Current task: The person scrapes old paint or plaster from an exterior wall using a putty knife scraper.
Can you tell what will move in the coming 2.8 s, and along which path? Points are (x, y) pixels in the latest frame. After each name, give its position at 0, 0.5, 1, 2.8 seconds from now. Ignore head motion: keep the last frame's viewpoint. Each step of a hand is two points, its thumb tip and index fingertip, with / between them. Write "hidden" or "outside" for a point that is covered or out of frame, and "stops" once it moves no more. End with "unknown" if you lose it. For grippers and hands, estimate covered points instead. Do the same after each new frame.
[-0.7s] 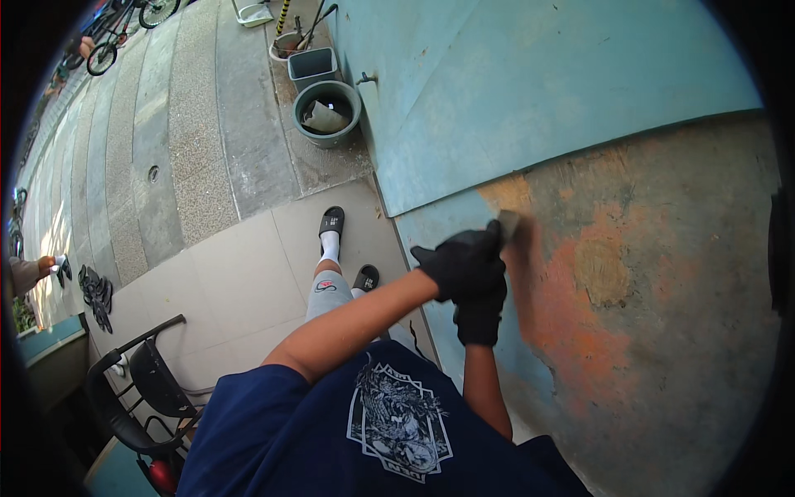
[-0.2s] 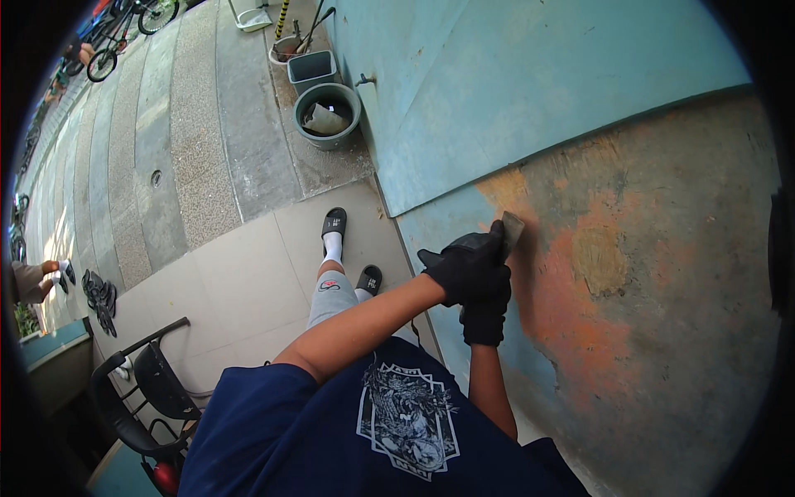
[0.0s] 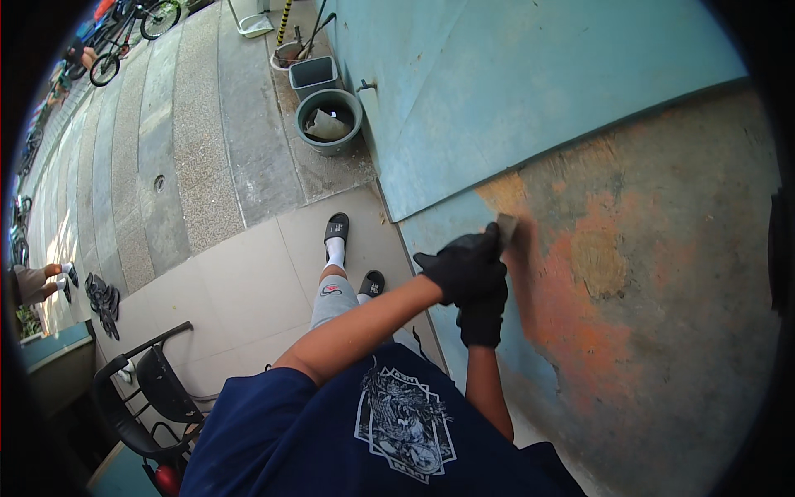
metal putty knife scraper: (506, 229) (493, 208) (503, 225) (498, 225)
left hand: (494, 258)/(493, 230) (496, 244)/(483, 207) (497, 257)/(495, 225) (490, 250)/(489, 222)

